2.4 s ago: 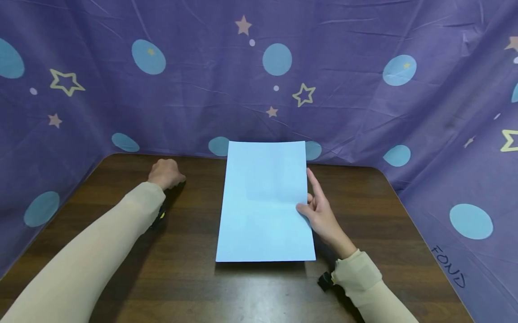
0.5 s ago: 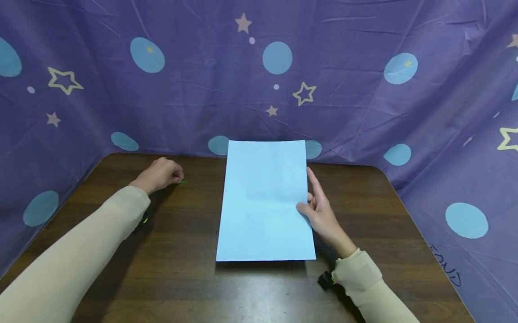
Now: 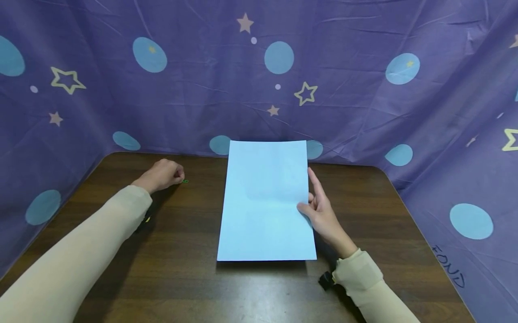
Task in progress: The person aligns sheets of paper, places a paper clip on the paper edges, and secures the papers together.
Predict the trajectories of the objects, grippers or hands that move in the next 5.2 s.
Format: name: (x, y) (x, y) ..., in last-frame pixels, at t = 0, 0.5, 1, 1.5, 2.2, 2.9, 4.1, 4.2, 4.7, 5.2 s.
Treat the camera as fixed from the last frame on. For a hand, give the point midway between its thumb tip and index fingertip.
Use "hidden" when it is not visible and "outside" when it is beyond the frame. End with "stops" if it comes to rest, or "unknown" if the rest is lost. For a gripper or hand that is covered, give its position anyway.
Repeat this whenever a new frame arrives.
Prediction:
green paper clip: (185, 181) (184, 181) (183, 177) (182, 167) (192, 156) (205, 141) (218, 125) (218, 124) (224, 124) (227, 127)
left hand: (175, 180) (174, 179) (174, 177) (174, 167) (183, 155) (196, 140) (209, 121) (209, 120) (217, 120) (220, 122)

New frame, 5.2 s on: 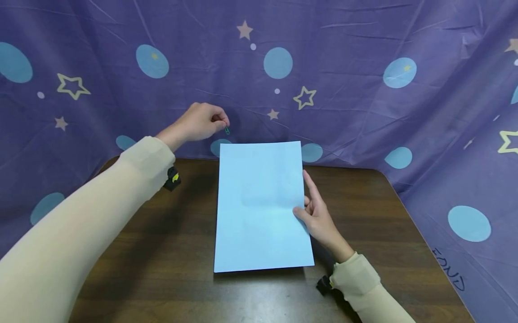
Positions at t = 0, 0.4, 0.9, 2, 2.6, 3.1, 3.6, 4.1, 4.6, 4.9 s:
green paper clip: (227, 130) (228, 134) (229, 137) (229, 140) stops
left hand: (221, 125) (222, 127) (224, 130) (224, 135) stops

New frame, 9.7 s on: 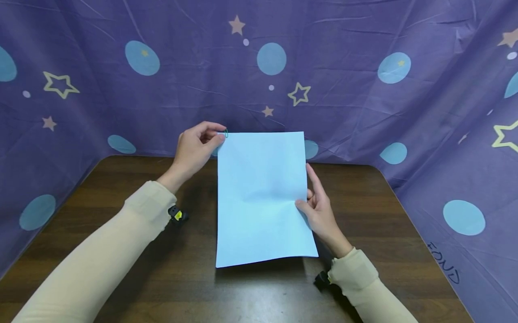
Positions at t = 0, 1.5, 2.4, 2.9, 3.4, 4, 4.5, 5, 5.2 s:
left hand: (218, 134) (219, 134) (219, 136) (219, 135) (218, 136) (218, 135) (215, 145) (218, 156) (219, 162)

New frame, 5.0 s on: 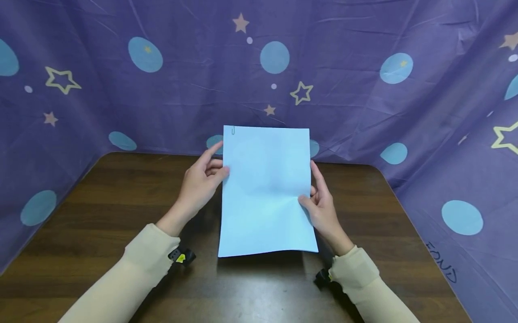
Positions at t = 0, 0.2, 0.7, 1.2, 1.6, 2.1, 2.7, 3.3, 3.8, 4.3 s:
stack of light blue paper sheets: (267, 188) (268, 189) (267, 190) (266, 193) (264, 194) (262, 197) (260, 201) (259, 206) (258, 208) (258, 210)
green paper clip: (233, 130) (236, 129) (236, 133) (235, 135) (235, 136) (237, 140) (235, 146) (233, 154) (234, 159) (235, 163)
left hand: (221, 154) (222, 160) (223, 168) (223, 170) (222, 170) (223, 172) (222, 175) (221, 180) (221, 183) (221, 184)
right hand: (302, 179) (302, 179) (302, 180) (299, 182) (295, 183) (291, 186) (289, 187) (287, 188) (284, 190) (282, 192)

